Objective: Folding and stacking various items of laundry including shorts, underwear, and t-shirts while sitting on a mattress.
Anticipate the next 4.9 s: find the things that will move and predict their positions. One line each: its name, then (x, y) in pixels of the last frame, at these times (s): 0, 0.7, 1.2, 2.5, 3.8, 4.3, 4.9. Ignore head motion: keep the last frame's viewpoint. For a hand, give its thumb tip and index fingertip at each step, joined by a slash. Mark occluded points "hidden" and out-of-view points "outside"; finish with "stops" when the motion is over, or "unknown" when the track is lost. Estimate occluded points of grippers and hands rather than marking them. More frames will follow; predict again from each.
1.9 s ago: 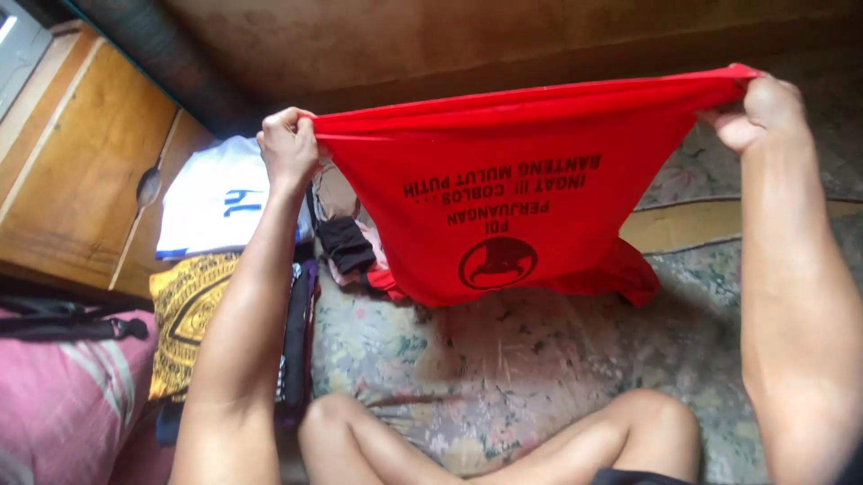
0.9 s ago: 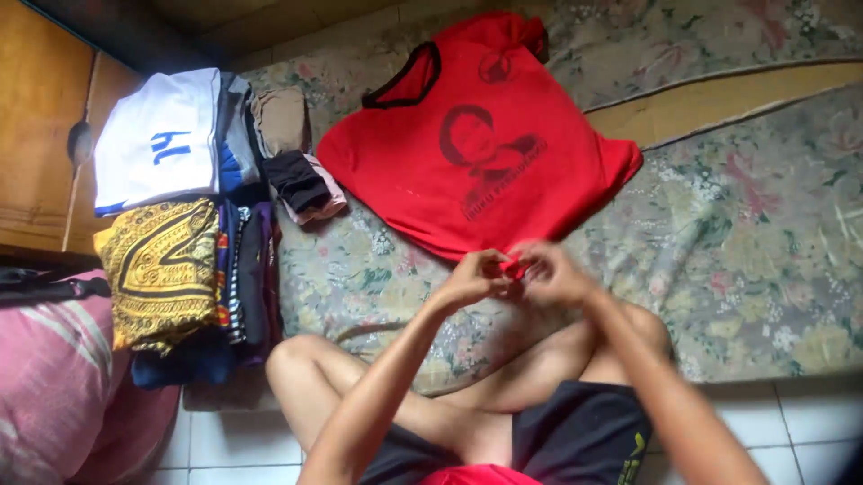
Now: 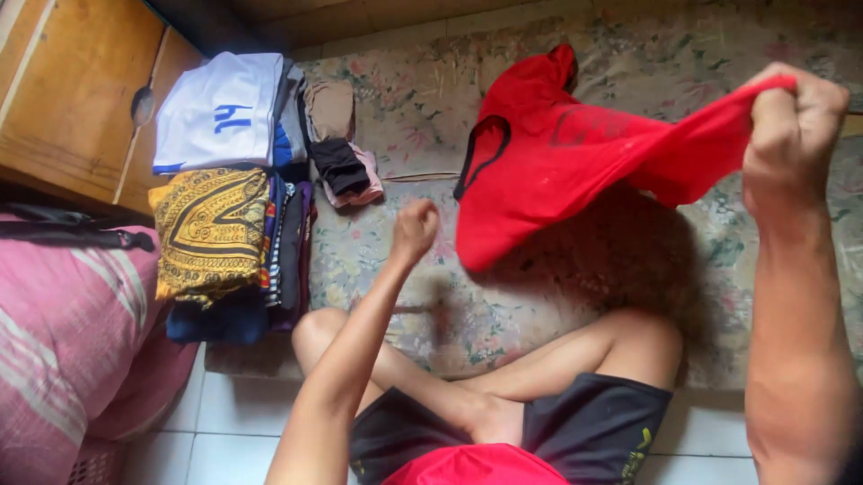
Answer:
red printed t-shirt: (580, 159) (589, 185) (528, 199) outside (514, 181) (519, 175) (519, 234)
left hand: (430, 218)/(435, 218) (457, 209)/(463, 213) (436, 266)/(383, 223) outside (391, 250)/(386, 234) (303, 190)/(313, 187) (367, 236)/(358, 231)
right hand: (751, 107)/(731, 127) (770, 107)/(762, 111) (685, 191)/(676, 193) outside (637, 235)/(632, 220) unknown

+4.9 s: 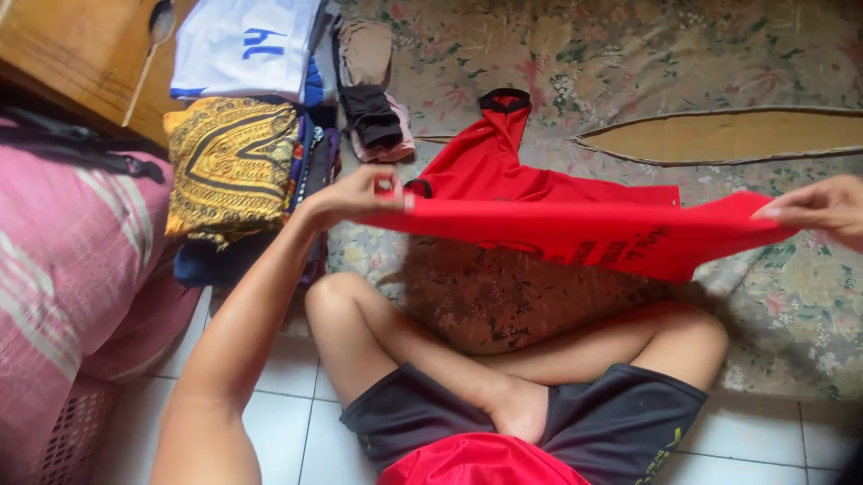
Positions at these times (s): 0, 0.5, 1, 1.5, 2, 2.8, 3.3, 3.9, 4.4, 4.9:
red printed t-shirt: (566, 222) (585, 66) outside (580, 177) (578, 173) (573, 163) (574, 169) (578, 170) (581, 178) (587, 201)
left hand: (406, 206)/(396, 199) outside (400, 9)/(413, 20) (426, 263)/(444, 237) (444, 233)/(435, 219) (443, 207)/(436, 194) (451, 242)/(437, 209) (431, 223)/(428, 229) (428, 220)/(419, 233) (439, 226)/(425, 225)
right hand: (767, 218)/(756, 214) (789, 51)/(788, 40) (833, 71)/(811, 59) (732, 273)/(714, 258) (660, 232)/(664, 219) (513, 157)/(504, 138) (611, 176)/(607, 165) (714, 250)/(716, 247) (725, 251)/(722, 239) (729, 252)/(739, 246)

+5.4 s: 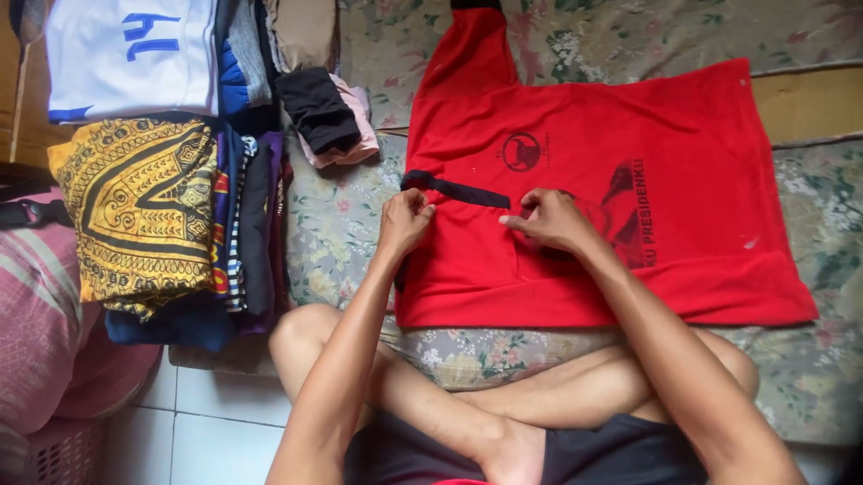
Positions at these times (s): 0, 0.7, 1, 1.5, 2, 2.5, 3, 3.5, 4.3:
red printed t-shirt: (596, 202) (593, 209) (583, 210) (588, 219) (592, 241) (600, 255) (592, 249) (588, 241) (592, 241)
left hand: (433, 210)/(427, 209) (466, 131)/(475, 103) (495, 70)/(520, 45) (459, 58)/(463, 36) (433, 252)/(444, 217) (494, 280)/(477, 259) (451, 187)/(444, 178) (440, 168)/(440, 158) (459, 255)/(462, 246)
right hand: (515, 221)/(524, 207) (646, 127)/(642, 113) (717, 100)/(709, 56) (746, 120)/(750, 108) (793, 217)/(771, 203) (720, 240)/(732, 220) (736, 176)/(769, 170) (745, 169)/(764, 161) (505, 267)/(501, 259)

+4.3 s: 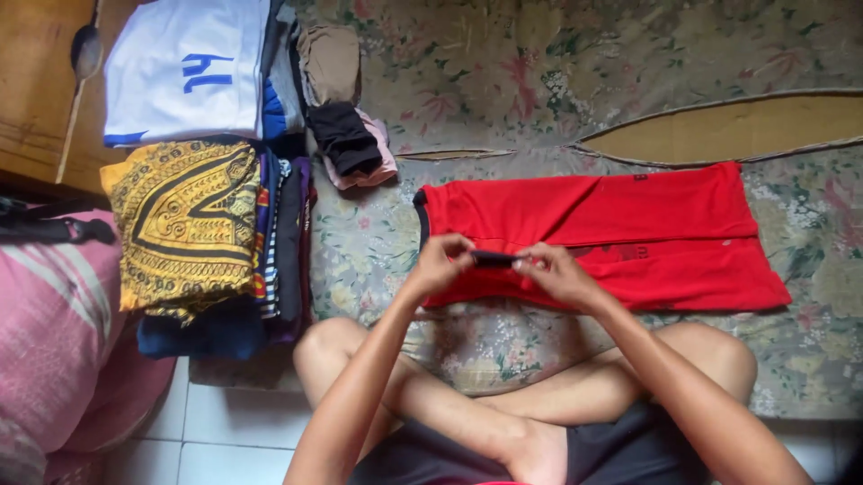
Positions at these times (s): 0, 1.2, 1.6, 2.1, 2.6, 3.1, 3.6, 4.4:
red printed t-shirt: (593, 240) (538, 238) (529, 238) (520, 234) (492, 239) (490, 242) stops
left hand: (473, 260)/(475, 252) (709, 194)/(696, 180) (569, 170)/(563, 169) (503, 167)/(504, 148) (423, 201)/(403, 192) (419, 208)/(421, 218) (427, 185)/(421, 183) (403, 180)/(401, 185)
right hand: (516, 268)/(511, 261) (660, 269)/(674, 234) (547, 270)/(554, 237) (490, 277)/(491, 247) (446, 285)/(445, 266) (565, 246)/(574, 255) (549, 200)/(554, 185) (556, 196)/(559, 199)

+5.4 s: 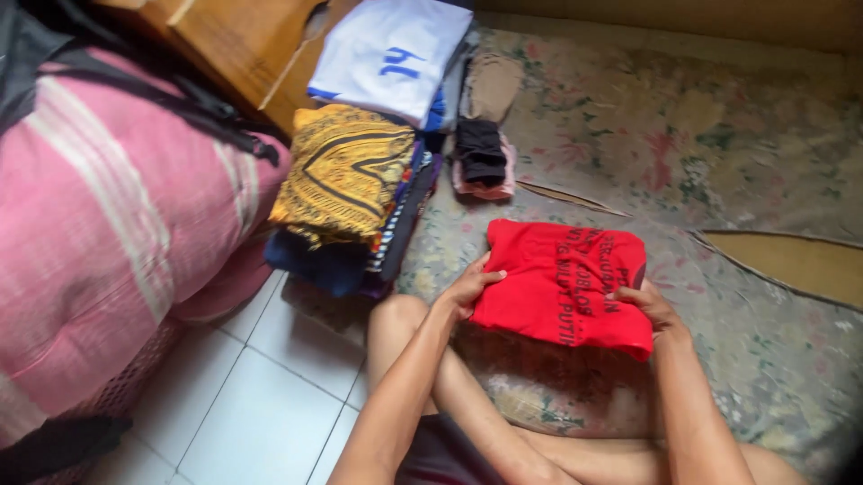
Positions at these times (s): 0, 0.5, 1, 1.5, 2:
red printed t-shirt: (564, 286) (434, 196) (332, 178) stops
left hand: (508, 273)/(510, 251) (358, 242)/(349, 195) (325, 240)/(297, 220) (364, 274)/(353, 302) (479, 240)/(497, 240)
right hand: (600, 298)/(602, 264) (513, 161)/(496, 124) (390, 110)/(385, 74) (442, 144)/(454, 116) (619, 232)/(631, 212)

